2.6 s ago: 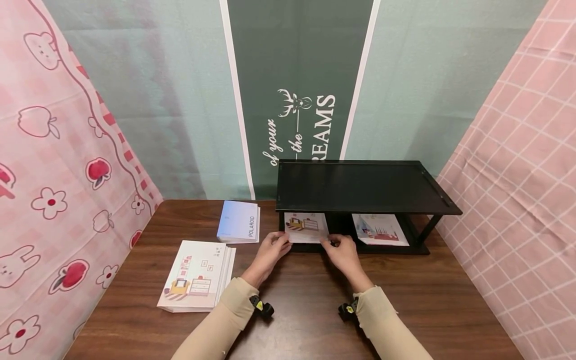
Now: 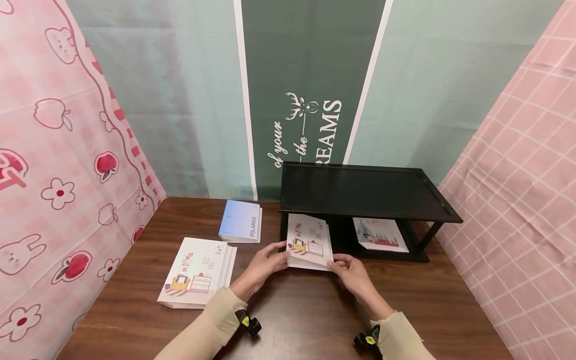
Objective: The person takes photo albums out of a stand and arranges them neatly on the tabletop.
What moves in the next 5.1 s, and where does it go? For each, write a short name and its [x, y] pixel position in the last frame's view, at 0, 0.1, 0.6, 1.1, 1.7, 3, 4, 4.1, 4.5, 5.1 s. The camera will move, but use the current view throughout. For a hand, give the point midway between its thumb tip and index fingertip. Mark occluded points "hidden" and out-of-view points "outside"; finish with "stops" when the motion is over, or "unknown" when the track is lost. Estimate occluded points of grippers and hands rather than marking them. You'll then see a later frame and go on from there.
white photo album with yellow armchair cover: [309, 241] [310, 242] [310, 250] [307, 258] [297, 268] [271, 279] [265, 281] stops
left hand: [293, 250] [293, 252] [293, 261] [290, 269] [278, 281] [251, 294] [245, 296] [245, 296] [245, 298] [243, 292]
right hand: [338, 263] [338, 265] [339, 277] [336, 287] [327, 301] [302, 315] [296, 315] stops

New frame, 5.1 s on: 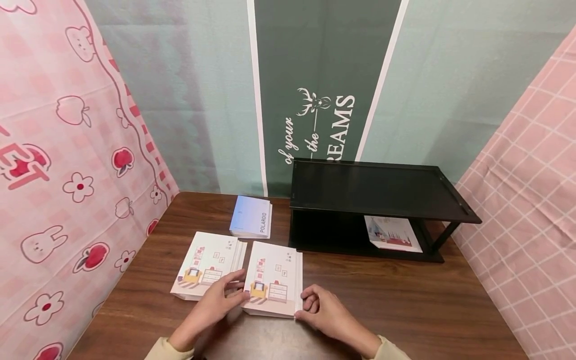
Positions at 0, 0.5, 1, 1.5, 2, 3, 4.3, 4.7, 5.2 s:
left hand: [252, 287] [257, 278] [280, 269] [306, 263] [324, 257] [359, 253] [376, 245] stops
right hand: [303, 313] [311, 302] [324, 290] [339, 280] [355, 271] [385, 256] [424, 251] stops

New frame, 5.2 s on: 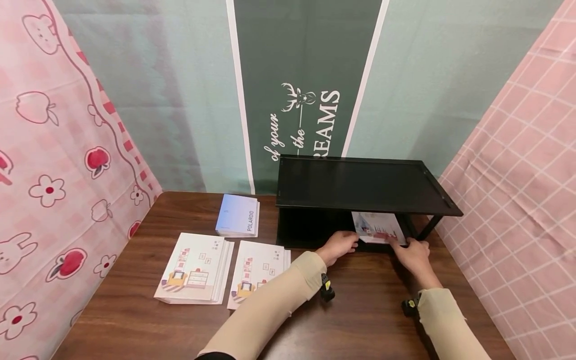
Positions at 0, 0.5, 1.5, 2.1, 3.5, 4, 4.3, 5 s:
white photo album with blue tent cover: [378, 226] [379, 226] [377, 226] [375, 226] [371, 232] [363, 235] [357, 236] [346, 240]
left hand: [366, 238] [369, 237] [373, 236] [371, 235] [362, 239] [354, 240] [348, 243] [335, 253]
right hand: [410, 241] [408, 241] [408, 242] [406, 242] [400, 248] [393, 252] [386, 254] [375, 262]

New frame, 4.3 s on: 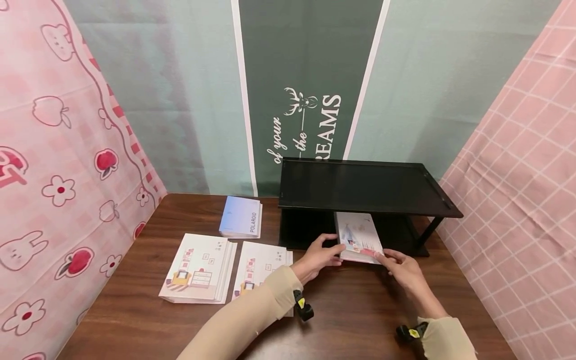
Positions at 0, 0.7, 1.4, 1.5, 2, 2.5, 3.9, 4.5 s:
white photo album with blue tent cover: [358, 237] [347, 241] [336, 250] [336, 251] [332, 262] [331, 273] [332, 277] [330, 278]
left hand: [349, 244] [336, 253] [324, 267] [323, 269] [318, 283] [317, 295] stops
right hand: [388, 255] [377, 262] [366, 276] [365, 278] [364, 291] [365, 303] stops

